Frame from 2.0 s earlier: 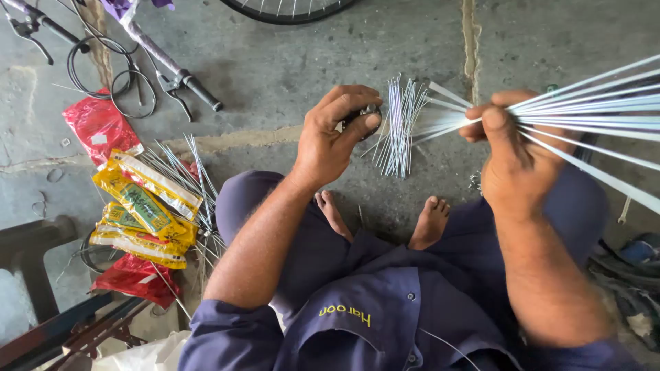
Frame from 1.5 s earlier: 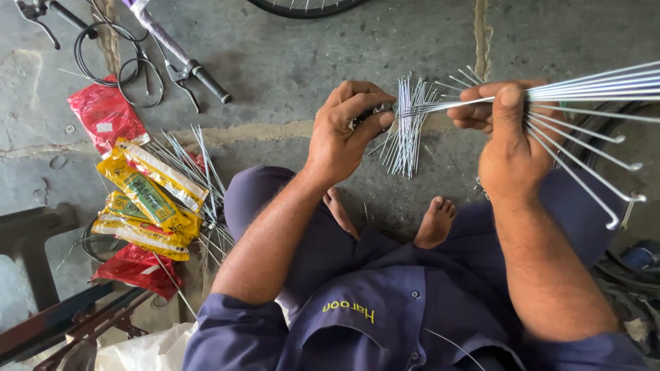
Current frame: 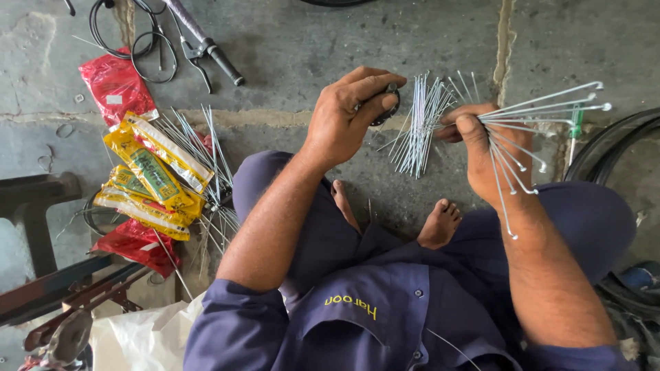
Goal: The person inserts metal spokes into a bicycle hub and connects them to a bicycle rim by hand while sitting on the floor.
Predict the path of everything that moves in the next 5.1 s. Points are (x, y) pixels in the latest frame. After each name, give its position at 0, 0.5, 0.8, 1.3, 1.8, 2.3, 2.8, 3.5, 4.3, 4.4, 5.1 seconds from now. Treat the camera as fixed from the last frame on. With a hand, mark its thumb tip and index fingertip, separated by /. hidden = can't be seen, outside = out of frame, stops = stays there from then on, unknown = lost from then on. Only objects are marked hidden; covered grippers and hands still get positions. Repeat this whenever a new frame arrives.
black bicycle hub: (384, 105) (385, 106) (387, 108) (389, 113) (378, 107) (368, 117) (371, 121) (379, 123) (405, 121) (403, 121) (432, 132)
small bunch of silver spokes: (478, 121) (445, 141) (409, 140) (403, 138) (447, 157) (447, 157) (445, 159) (446, 158) (432, 143) (431, 143) (453, 149)
left hand: (394, 97)/(401, 79) (399, 101)/(404, 83) (400, 104)/(404, 86) (399, 108)/(405, 90) (390, 105)/(395, 86) (384, 113)/(382, 95) (388, 119)/(385, 103) (392, 128)/(394, 111) (418, 136)/(420, 99) (416, 135)/(419, 98) (440, 145)/(440, 101)
right hand: (460, 116)/(450, 119) (426, 136)/(422, 135) (393, 135)/(390, 131) (387, 132)/(387, 127) (428, 151)/(428, 146) (431, 152)/(429, 147) (429, 153)/(428, 148) (429, 152)/(427, 147) (416, 138)/(412, 135) (413, 140)/(410, 135) (433, 138)/(436, 132)

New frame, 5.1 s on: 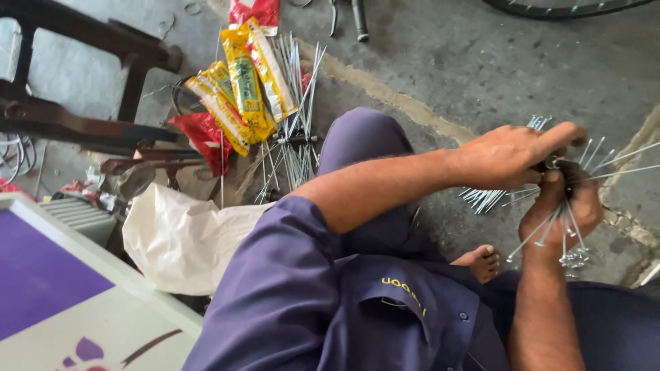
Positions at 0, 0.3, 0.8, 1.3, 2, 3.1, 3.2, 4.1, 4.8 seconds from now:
black bicycle hub: (551, 165) (545, 165) (536, 147) (549, 149) (531, 151) (537, 147) (533, 146) (535, 142) (530, 140)
small bunch of silver spokes: (567, 191) (566, 188) outside (633, 169) outside (659, 170) outside outside (657, 196)
left hand: (551, 182)/(580, 138) (539, 186)/(560, 139) (536, 172)/(556, 140) (557, 169)/(569, 140) (556, 152)/(566, 140) (555, 148)/(570, 134) (554, 145)/(567, 131) (547, 141)/(562, 128) (545, 139)/(558, 125)
right hand: (554, 170)/(554, 168) (554, 172)/(548, 176) outside (623, 147)/(609, 149) outside (636, 148)/(629, 141) outside/(646, 165) (659, 185)/(645, 186) (645, 176)/(631, 173)

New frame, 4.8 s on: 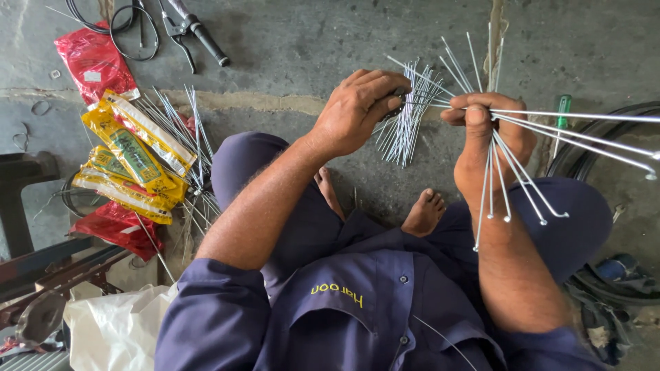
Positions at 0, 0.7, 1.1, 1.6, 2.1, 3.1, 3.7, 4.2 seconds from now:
small bunch of silver spokes: (492, 117) (497, 114) (493, 115) (486, 111) (490, 112) (476, 121) (487, 118) (487, 115)
left hand: (401, 100)/(406, 83) (394, 98)/(404, 82) (392, 96)/(403, 83) (392, 100)/(405, 85) (391, 97)/(402, 87) stops
right hand: (473, 106)/(469, 105) (478, 103)/(476, 100) (474, 104)/(470, 102) (468, 100)/(465, 95) (469, 100)/(467, 95) (458, 110)/(455, 107) (468, 107)/(464, 102) (469, 104)/(465, 99)

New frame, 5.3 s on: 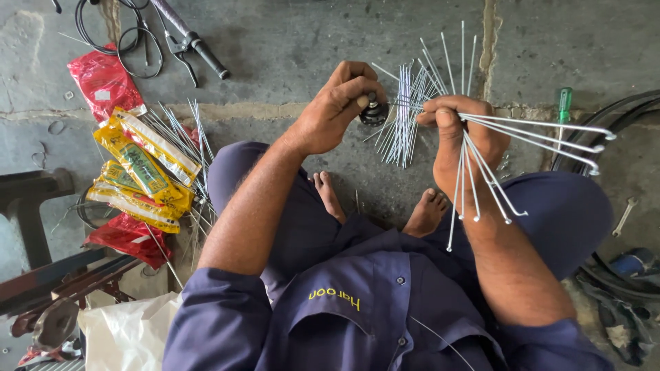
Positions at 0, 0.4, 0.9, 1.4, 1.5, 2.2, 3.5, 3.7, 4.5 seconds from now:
black bicycle hub: (372, 110) (375, 111) (371, 116) (372, 115) (372, 115) (371, 111) (340, 99) (343, 100) (426, 99)
small bunch of silver spokes: (461, 120) (467, 119) (454, 138) (464, 132) (462, 132) (483, 122) hidden hidden hidden
left hand: (370, 99)/(383, 97) (369, 100)/(385, 97) (369, 101)/(384, 102) (369, 101)/(383, 102) (370, 102)/(384, 102) (371, 99)/(383, 100) (318, 72)/(333, 66) (312, 69)/(328, 64) (431, 114)/(424, 88)
right hand: (441, 108)/(440, 103) (445, 106)/(444, 103) (432, 127)/(430, 118) (443, 122)/(442, 114) (441, 122)/(440, 114) (466, 110)/(461, 109) (393, 86)/(386, 82) (360, 107)/(355, 99) (422, 106)/(420, 96)

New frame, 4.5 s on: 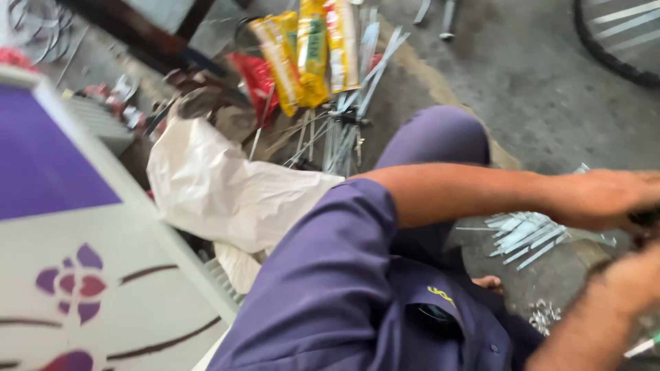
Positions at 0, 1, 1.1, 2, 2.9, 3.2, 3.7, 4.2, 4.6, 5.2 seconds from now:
black bicycle hub: (645, 217) hidden hidden hidden hidden hidden (334, 125) stops
large bundle of silver spokes: (531, 227) (531, 227) (531, 227) (531, 227) (567, 216) (565, 200) (448, 114) (408, 112) stops
left hand: (641, 235)/outside (352, 96)/(355, 66) (346, 106)/(340, 73) (583, 221)/(603, 198) (599, 195)/(608, 171) (605, 193)/(615, 165) (589, 194)/(599, 167) (594, 192)/(606, 166) (593, 211)/(610, 185) (658, 266)/outside
right hand: (650, 222)/(657, 213) (607, 241)/(610, 239) (627, 235)/(629, 235) (604, 238)/(611, 243) (553, 202)/(592, 212) (552, 200)/(581, 193) (440, 132)/(452, 117) (440, 175)/(455, 168) (439, 153)/(440, 150) outside

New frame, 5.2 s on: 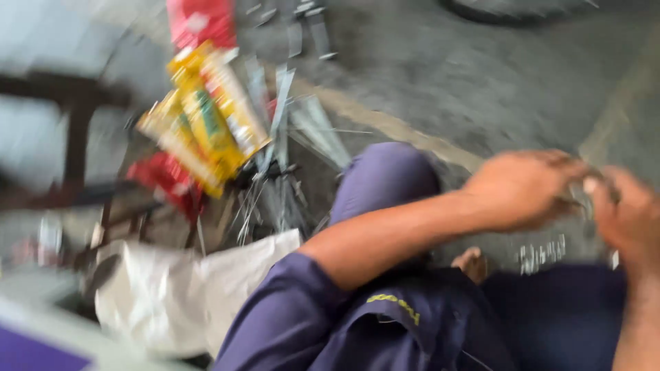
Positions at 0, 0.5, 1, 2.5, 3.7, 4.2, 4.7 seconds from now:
left hand: (574, 210)/(588, 170) (560, 217)/(559, 191) (529, 186)/(529, 163) (653, 342)/outside outside outside outside
right hand: (592, 179)/(601, 173) (653, 312)/(655, 312) (616, 364)/outside outside (520, 253)/(533, 236) (559, 281)/(572, 265) outside

